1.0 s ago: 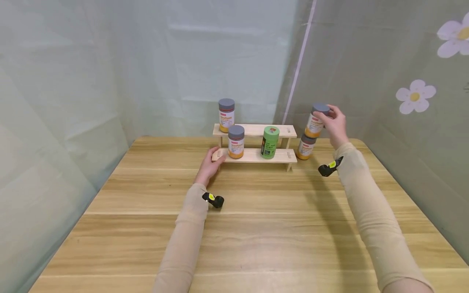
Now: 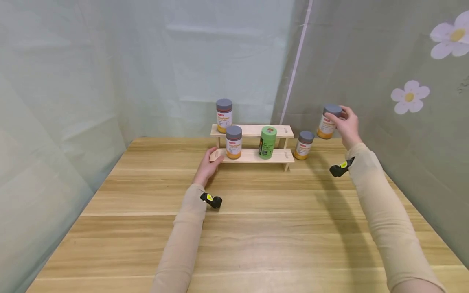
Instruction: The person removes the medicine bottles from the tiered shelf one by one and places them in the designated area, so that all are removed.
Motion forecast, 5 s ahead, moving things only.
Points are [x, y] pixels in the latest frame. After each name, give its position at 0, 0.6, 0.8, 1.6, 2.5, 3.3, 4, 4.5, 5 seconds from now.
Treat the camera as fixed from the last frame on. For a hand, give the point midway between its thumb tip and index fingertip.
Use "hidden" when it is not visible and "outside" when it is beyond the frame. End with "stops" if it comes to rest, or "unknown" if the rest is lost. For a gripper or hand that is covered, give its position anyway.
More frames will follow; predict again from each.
gray-capped medicine bottle with white and orange label: [329, 122] [331, 126] [332, 127] [332, 138] [329, 144] stops
right hand: [325, 109] [326, 112] [327, 114] [325, 125] [323, 134] [323, 137] [323, 137] [324, 137] [326, 129]

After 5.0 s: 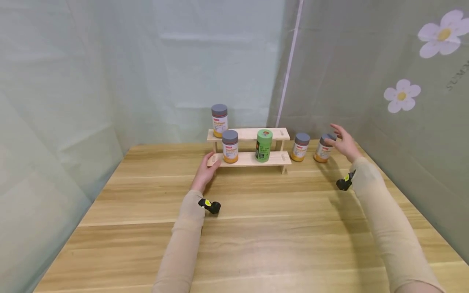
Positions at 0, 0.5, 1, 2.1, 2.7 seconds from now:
right hand: [321, 130] [320, 124] [309, 124] [288, 120] [275, 115]

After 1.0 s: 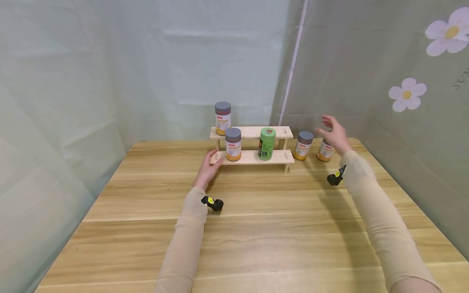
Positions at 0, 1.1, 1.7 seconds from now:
right hand: [312, 122] [291, 119] [278, 113]

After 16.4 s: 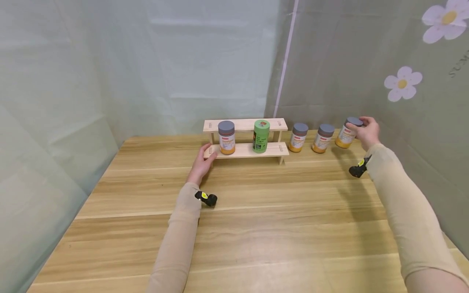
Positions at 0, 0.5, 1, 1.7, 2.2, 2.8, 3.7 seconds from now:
right hand: [347, 117] [347, 126] [346, 127] [344, 127] [342, 128] [350, 117] [319, 102]

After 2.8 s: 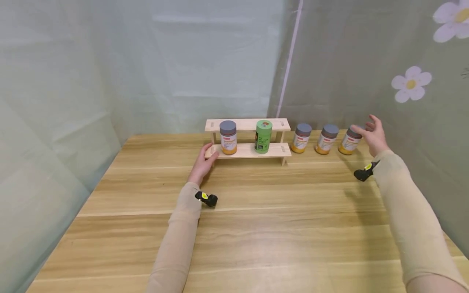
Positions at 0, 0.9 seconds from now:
right hand: [355, 118] [323, 102]

